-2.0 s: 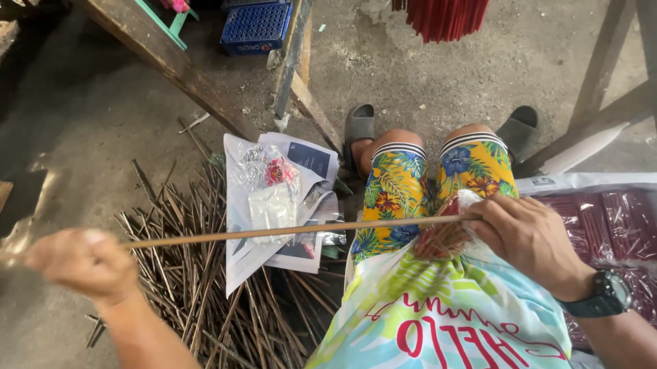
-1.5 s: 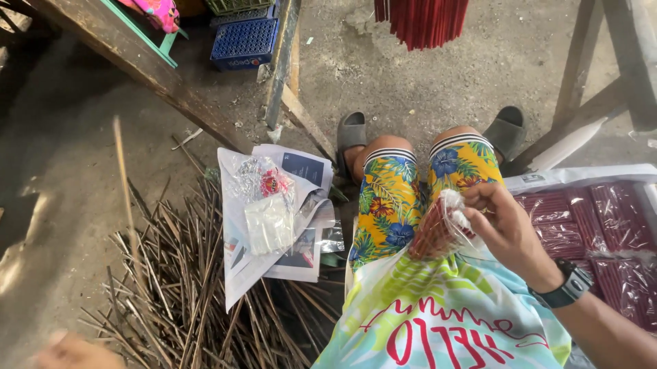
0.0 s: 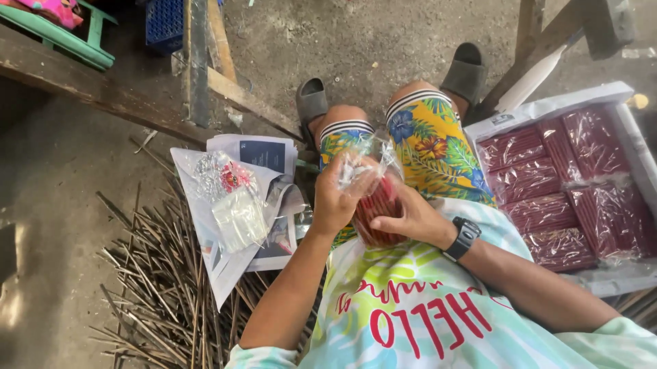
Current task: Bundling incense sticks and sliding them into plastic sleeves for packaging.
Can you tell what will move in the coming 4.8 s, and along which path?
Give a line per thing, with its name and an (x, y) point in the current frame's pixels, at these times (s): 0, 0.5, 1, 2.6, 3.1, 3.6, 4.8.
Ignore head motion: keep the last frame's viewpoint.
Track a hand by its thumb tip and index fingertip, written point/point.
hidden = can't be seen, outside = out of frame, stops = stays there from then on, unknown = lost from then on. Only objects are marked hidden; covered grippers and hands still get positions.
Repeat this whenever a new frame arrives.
plastic-wrapped pack of red sticks: (377, 205) (415, 196) outside (613, 210) (597, 207) hidden (623, 204)
left hand: (376, 174)/(365, 164) (345, 174)/(342, 162) (360, 159)/(357, 159) (379, 147)/(370, 152) (378, 150)/(369, 152) (387, 147)/(377, 151) (388, 152)/(377, 154)
right hand: (369, 222)/(372, 199) (418, 216)/(409, 194) outside (588, 197)/(630, 201) (594, 201)/(597, 213) unknown

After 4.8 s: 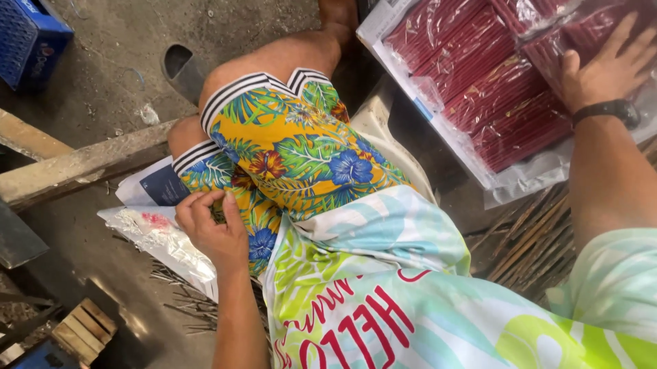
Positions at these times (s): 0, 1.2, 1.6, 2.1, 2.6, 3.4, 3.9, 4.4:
plastic-wrapped pack of red sticks: (595, 51) (618, 41) stops
long wax-speckled wooden rod: hidden hidden hidden outside outside (65, 20) outside outside
long wax-speckled wooden rod: hidden hidden hidden outside outside (57, 12) outside outside
bunch of white-tipped red sticks: hidden hidden hidden outside outside (122, 27) (95, 44) (61, 66)
bunch of white-tipped red sticks: hidden hidden hidden outside outside (104, 8) (87, 1) (87, 1)
clear plastic sleeve: hidden hidden hidden hidden hidden hidden (184, 258) (138, 297)
left hand: (225, 194)/(220, 194) (199, 203)/(201, 206) (138, 183)/(128, 181) outside outside (3, 146)/outside (199, 256)/(196, 264) (145, 285)/(143, 286)
right hand: (572, 51)/(636, 16) (508, 112)/(558, 81) (394, 113)/(401, 72) (220, 227)/(205, 207) (213, 225)/(202, 208) outside unknown

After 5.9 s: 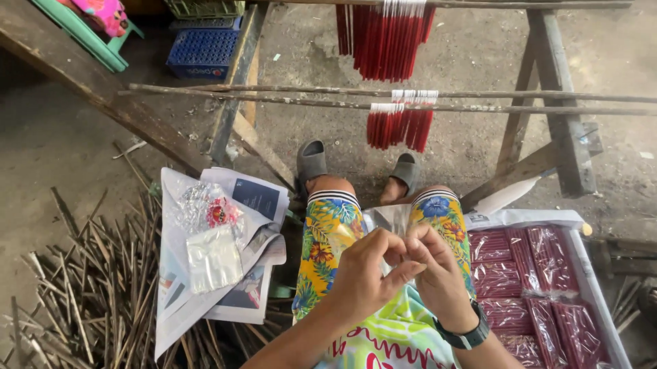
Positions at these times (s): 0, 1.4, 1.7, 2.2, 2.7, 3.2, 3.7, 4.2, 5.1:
long wax-speckled wooden rod: (390, 107) (383, 110) (389, 123) (383, 129) stops
bunch of white-tipped red sticks: (385, 125) (380, 127) (386, 142) (378, 171) (392, 179) (380, 169) (375, 168) (375, 164) (376, 159)
clear plastic sleeve: (388, 228) (391, 230) (406, 238) (413, 226) (394, 223) (383, 233) (383, 231) (383, 220) (380, 197)
left hand: (419, 266)/(399, 256) (369, 123)/(358, 116) (388, 123)/(391, 112) (393, 168)/(403, 157) (408, 172)/(411, 158) (402, 162)/(391, 145) (396, 164)/(385, 145) (374, 184)/(381, 188) (361, 175)/(362, 169)
right hand: (416, 242)/(413, 249) (404, 235)/(404, 236) (410, 234)/(410, 237) (428, 220)/(426, 226) (395, 205)/(392, 200) (390, 218)/(393, 204) (392, 212)/(399, 192) (393, 201)/(392, 176) (381, 178)/(376, 160)

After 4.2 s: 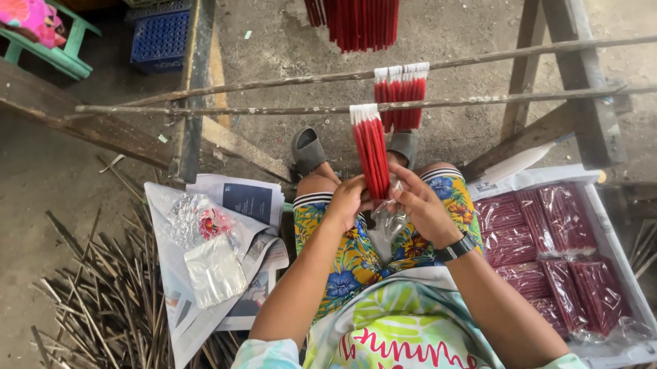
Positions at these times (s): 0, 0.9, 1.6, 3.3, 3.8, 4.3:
bunch of white-tipped red sticks: (371, 152) (370, 144) (369, 137) hidden hidden hidden
clear plastic sleeve: (387, 215) (381, 187) (362, 182) hidden hidden hidden
left hand: (372, 176)/(381, 179) (357, 165)/(357, 158) (345, 165)/(342, 165) unknown
right hand: (395, 196)/(390, 166) (379, 167)/(371, 147) (376, 169)/(367, 154) unknown

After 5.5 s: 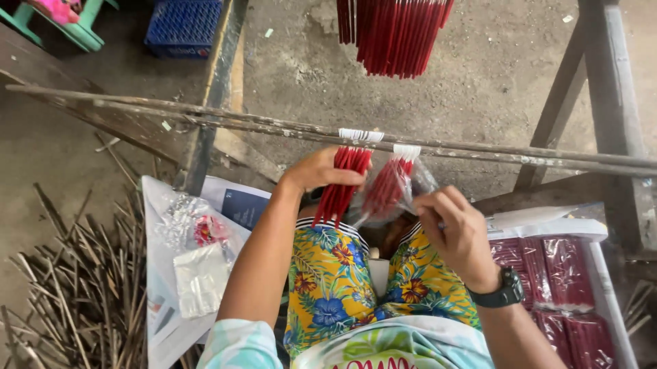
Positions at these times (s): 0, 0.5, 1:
long wax-speckled wooden rod: (339, 133) (341, 126) (349, 116)
bunch of white-tipped red sticks: (390, 182) (398, 167) (402, 172)
bunch of white-tipped red sticks: (344, 176) (361, 187) (349, 171)
clear plastic sleeve: (392, 192) (402, 183) (402, 190)
left hand: (365, 182)/(365, 175) (346, 188)/(386, 179) (363, 167)/(363, 160)
right hand: (419, 208)/(415, 204) (399, 205)/(398, 202) (391, 217)/(395, 219)

